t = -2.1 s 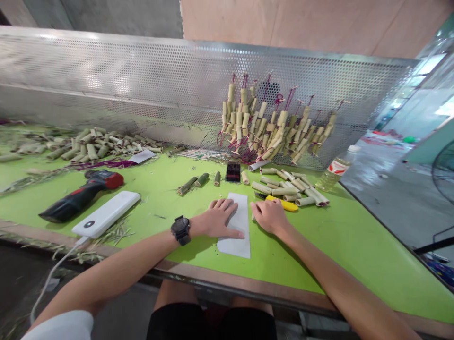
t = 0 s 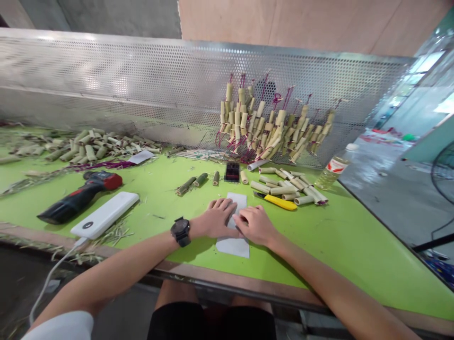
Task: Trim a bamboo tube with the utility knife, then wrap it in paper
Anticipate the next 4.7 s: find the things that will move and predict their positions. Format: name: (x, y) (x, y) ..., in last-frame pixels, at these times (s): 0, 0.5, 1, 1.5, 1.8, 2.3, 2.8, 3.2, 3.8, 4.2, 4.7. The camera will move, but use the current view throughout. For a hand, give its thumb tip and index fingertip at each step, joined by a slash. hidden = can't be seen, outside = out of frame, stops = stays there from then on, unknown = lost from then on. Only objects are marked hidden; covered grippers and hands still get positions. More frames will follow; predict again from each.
right hand: (234, 215)/(244, 226) (249, 204)/(257, 216) (249, 204)/(254, 215) (248, 206)/(252, 216) (246, 208)/(251, 217) (245, 208)/(250, 218) stops

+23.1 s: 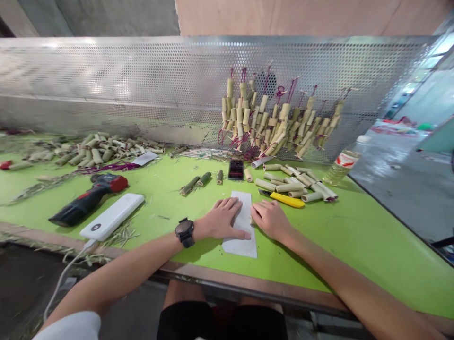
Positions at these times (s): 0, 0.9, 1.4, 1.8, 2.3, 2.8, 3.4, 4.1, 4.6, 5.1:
short pale bamboo tube: (253, 219) hidden hidden (258, 223) (261, 227) (255, 231) (253, 227) (253, 221) (254, 217) (252, 212)
left hand: (251, 239)/(245, 202) (249, 239)/(244, 204) (250, 239)/(244, 205) (254, 242)/(254, 216) (254, 238)/(255, 216) (256, 237)/(252, 217) (256, 231)/(252, 220) (255, 229)/(251, 221) (253, 221)/(252, 214) (251, 218)/(251, 210)
right hand: (251, 207)/(255, 218) (247, 211)/(249, 221) (248, 211)/(253, 221) (252, 203)/(256, 225) (250, 204)/(252, 228) (246, 207)/(251, 231) (251, 209)/(255, 225) (255, 205)/(258, 219) (255, 202)/(262, 220) (256, 200)/(263, 220)

